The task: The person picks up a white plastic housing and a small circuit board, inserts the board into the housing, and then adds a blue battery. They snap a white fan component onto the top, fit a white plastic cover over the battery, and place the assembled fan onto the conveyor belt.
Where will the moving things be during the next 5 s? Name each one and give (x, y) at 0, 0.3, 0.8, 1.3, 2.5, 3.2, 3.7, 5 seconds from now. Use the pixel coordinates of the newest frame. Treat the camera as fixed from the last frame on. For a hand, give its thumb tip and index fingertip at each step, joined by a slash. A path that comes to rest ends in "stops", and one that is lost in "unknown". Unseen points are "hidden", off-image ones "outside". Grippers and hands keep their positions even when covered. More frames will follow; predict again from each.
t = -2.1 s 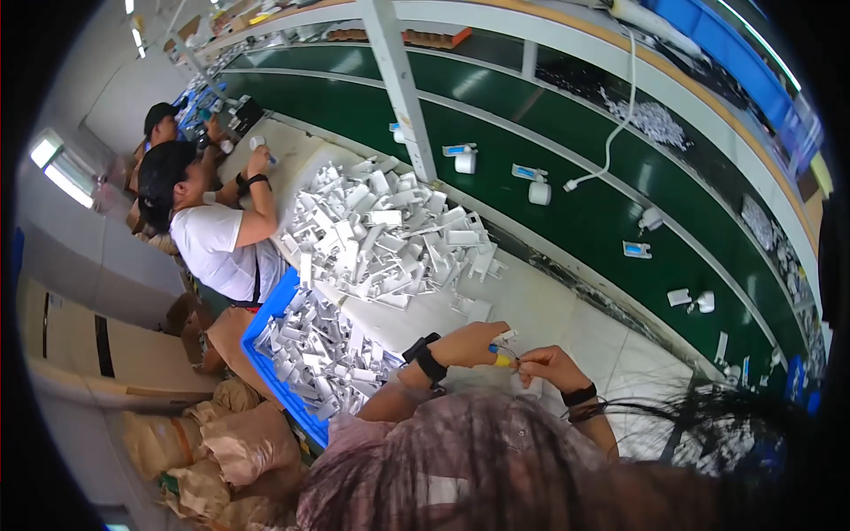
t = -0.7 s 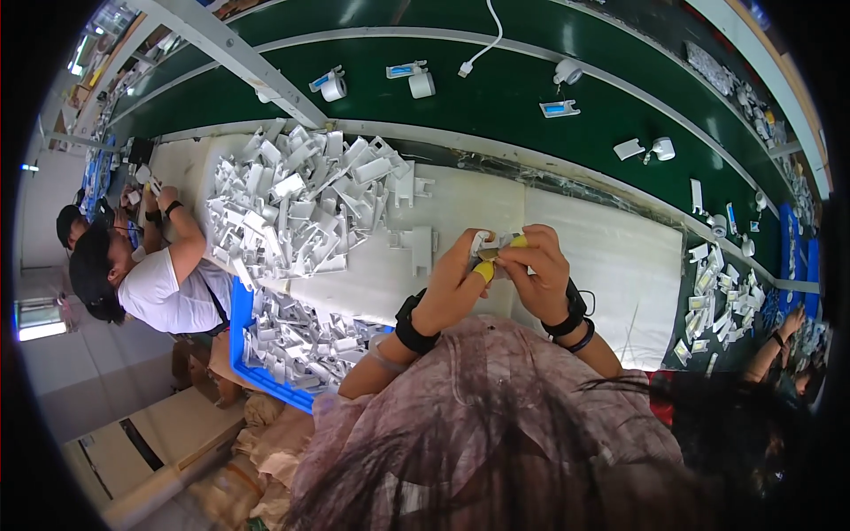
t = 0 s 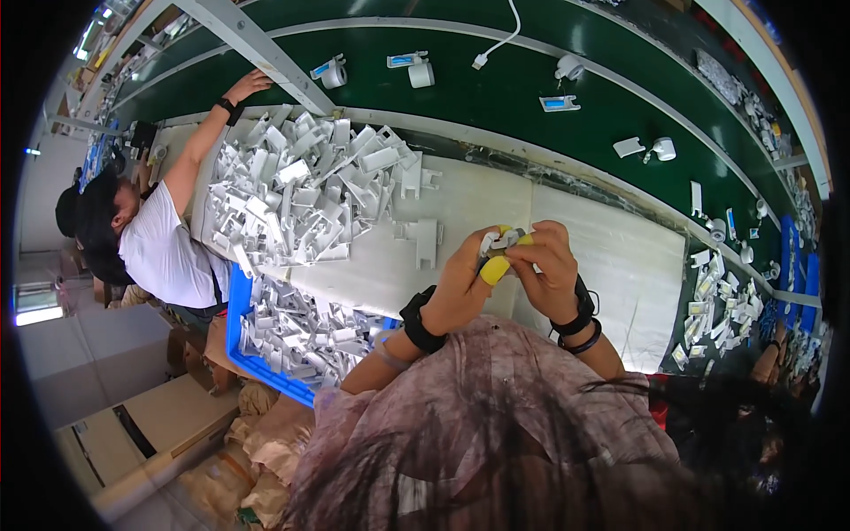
white handheld fan assembly with blue battery: (497, 244) (497, 242) (488, 154) (440, 78) stops
white handheld fan assembly with blue battery: (563, 86) (563, 86) (563, 86) (536, 91) hidden (495, 256) (476, 237) (487, 251)
left hand: (499, 263)/(499, 234) (496, 256)/(501, 235) (459, 225)/(457, 205) (449, 220)/(459, 218) (500, 253)/(501, 227) (499, 238)/(506, 231) (481, 252)/(486, 228) (493, 268)/(498, 237)
right hand: (513, 258)/(512, 251) (509, 259)/(509, 254) (504, 152)/(506, 150) (537, 87)/(532, 80) (516, 242)/(514, 249) (531, 245)/(536, 239) (510, 257)/(509, 246) (508, 263)/(507, 254)

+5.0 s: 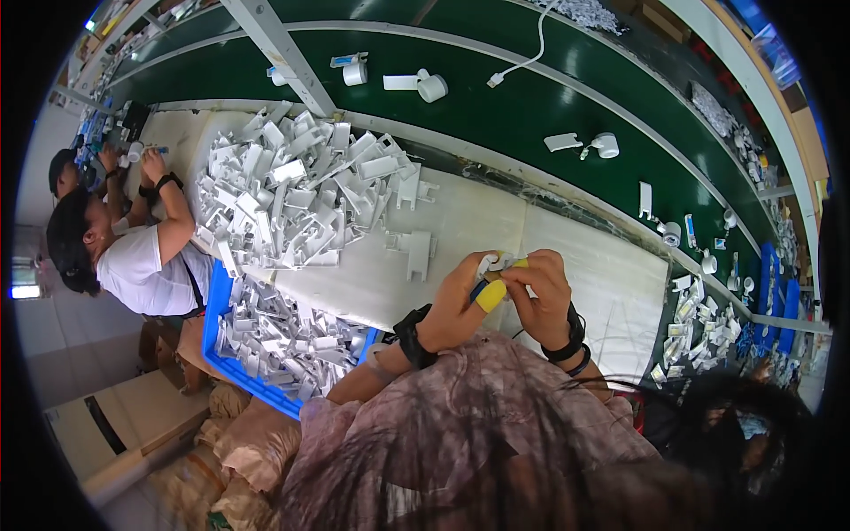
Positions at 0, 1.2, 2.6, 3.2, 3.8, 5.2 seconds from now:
white handheld fan assembly with blue battery: (493, 268) (501, 228) (477, 55) (418, 56) stops
white handheld fan assembly with blue battery: (586, 143) (586, 143) (586, 143) (524, 148) (519, 249) (496, 248)
left hand: (492, 285)/(498, 255) (498, 272)/(505, 253) (454, 245)/(455, 224) (459, 247)/(467, 232) (496, 273)/(501, 239) (484, 267)/(501, 243)
right hand: (505, 281)/(507, 272) (508, 276)/(510, 266) (496, 120)/(500, 114) (533, 171)/(537, 169) (523, 264)/(506, 274) (506, 272)/(509, 262)

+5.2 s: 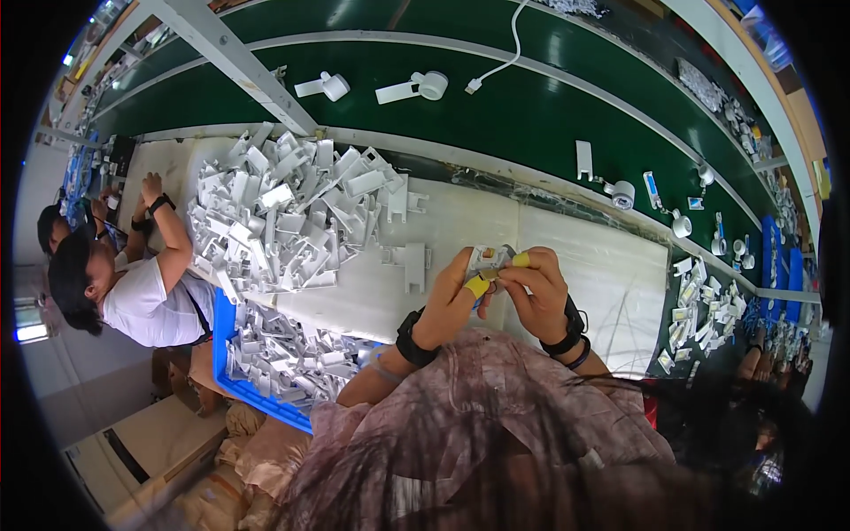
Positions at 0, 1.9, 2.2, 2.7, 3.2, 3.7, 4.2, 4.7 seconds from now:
white handheld fan assembly with blue battery: (487, 264) (492, 262) (494, 260) (496, 245) (499, 240) (494, 224) (465, 160) (450, 101)
white handheld fan assembly with blue battery: (602, 181) (602, 181) (602, 181) (602, 181) (602, 181) (602, 181) (602, 181) (524, 145)
left hand: (479, 280)/(494, 254) (492, 284)/(499, 252) (497, 284)/(502, 261) (490, 274)/(497, 262) (497, 278)/(505, 267) (489, 269)/(499, 266) (450, 255)/(449, 233) (460, 265)/(468, 250)
right hand: (502, 282)/(504, 274) (505, 276)/(506, 269) (507, 276)/(507, 269) (503, 277)/(504, 267) (505, 282)/(508, 272) (500, 276)/(503, 269) (484, 168)/(486, 165) (541, 156)/(541, 144)

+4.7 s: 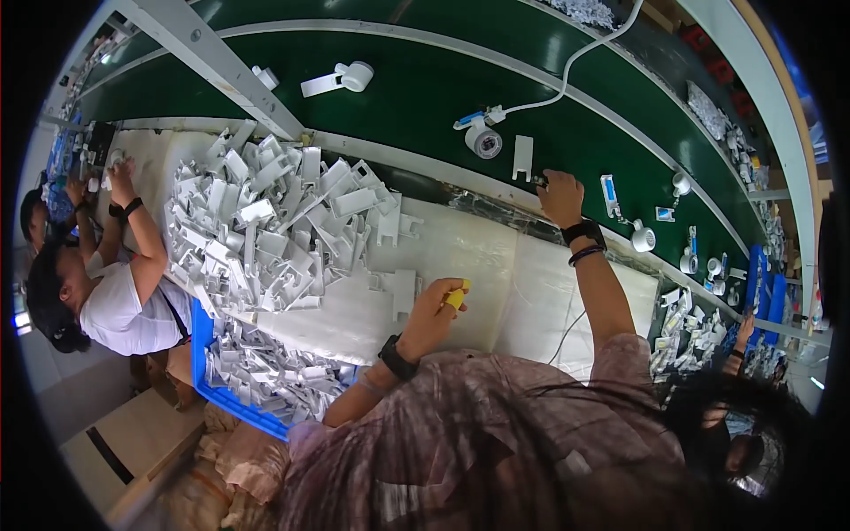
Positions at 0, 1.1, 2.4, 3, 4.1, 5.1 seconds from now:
white handheld fan assembly with blue battery: (530, 169) (380, 328) (497, 466) (537, 478) (544, 480) (542, 455)
white notched plastic cover: (404, 293) (389, 304) (362, 326) stops
left hand: (453, 299)/(464, 283) (380, 310)/(363, 291) (453, 342)/(466, 320) (475, 346)/(486, 328) (471, 360)/(491, 336) (491, 360)/(499, 329)
right hand: (546, 180)/(547, 168) (453, 321)/(450, 318) (500, 380)/(488, 364) (505, 347)/(517, 348) (503, 358)/(506, 357) (505, 350)/(508, 351)

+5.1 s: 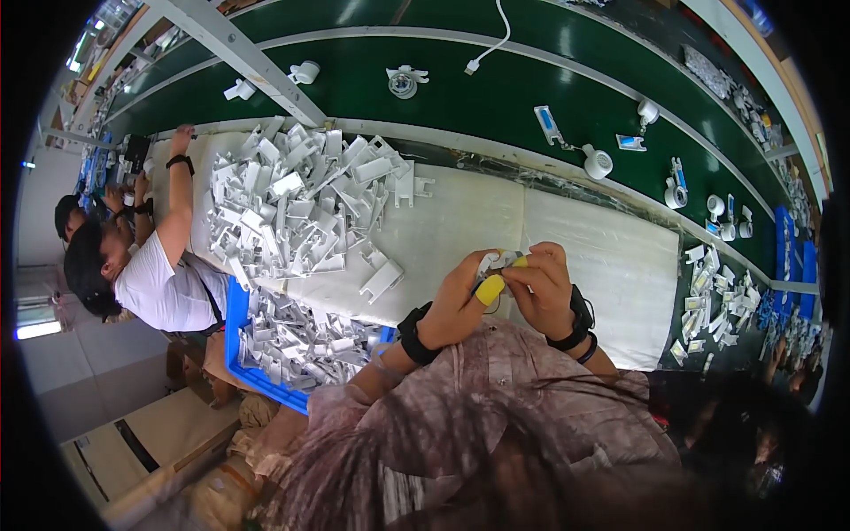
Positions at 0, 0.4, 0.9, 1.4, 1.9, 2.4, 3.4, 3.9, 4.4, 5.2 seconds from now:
white handheld fan assembly with blue battery: (495, 265) (497, 262) (491, 205) (461, 63) stops
white handheld fan assembly with blue battery: (570, 145) (570, 145) (570, 145) (539, 128) (534, 203) (496, 267) (479, 247) (486, 246) stops
left hand: (493, 283)/(498, 253) (491, 277)/(499, 254) (465, 245)/(461, 222) (463, 253)/(469, 240) (477, 257)/(468, 226) (490, 288)/(496, 256) (477, 264)/(485, 242) (478, 273)/(492, 245) (478, 274)/(492, 247) (485, 264)/(493, 248)
right hand: (509, 277)/(508, 270) (510, 279)/(509, 273) (499, 218)/(504, 215) (549, 131)/(551, 121) (526, 207)/(532, 206) (515, 299)/(517, 285) (503, 265)/(502, 254) stops

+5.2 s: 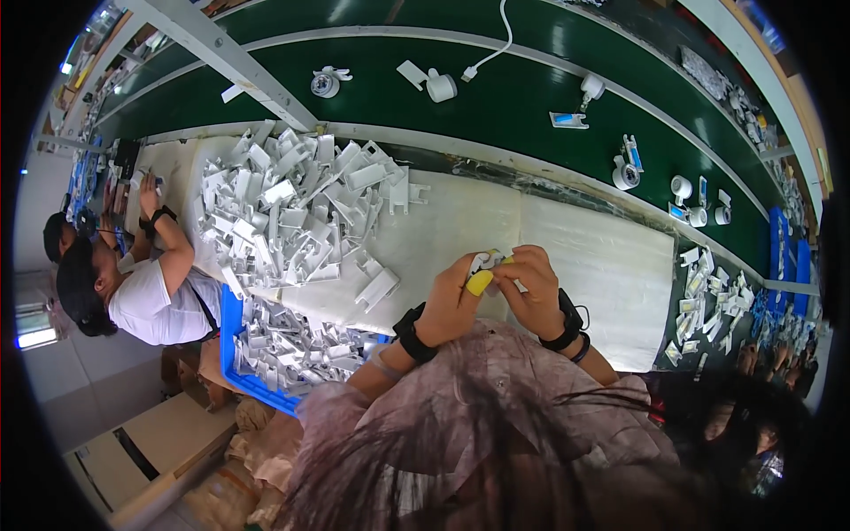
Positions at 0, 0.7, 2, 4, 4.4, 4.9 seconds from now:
white handheld fan assembly with blue battery: (487, 264) (475, 125) (424, 95) stops
white handheld fan assembly with blue battery: (578, 108) (578, 108) (505, 255) (497, 285) stops
left hand: (483, 277)/(490, 260) (456, 117)/(466, 119) (500, 254)/(510, 233) (484, 293)/(494, 269) (484, 294)/(498, 274) (484, 300)/(498, 273)
right hand: (497, 279)/(496, 272) (566, 170)/(569, 159) (496, 281)/(493, 284) (505, 296)/(509, 290) stops

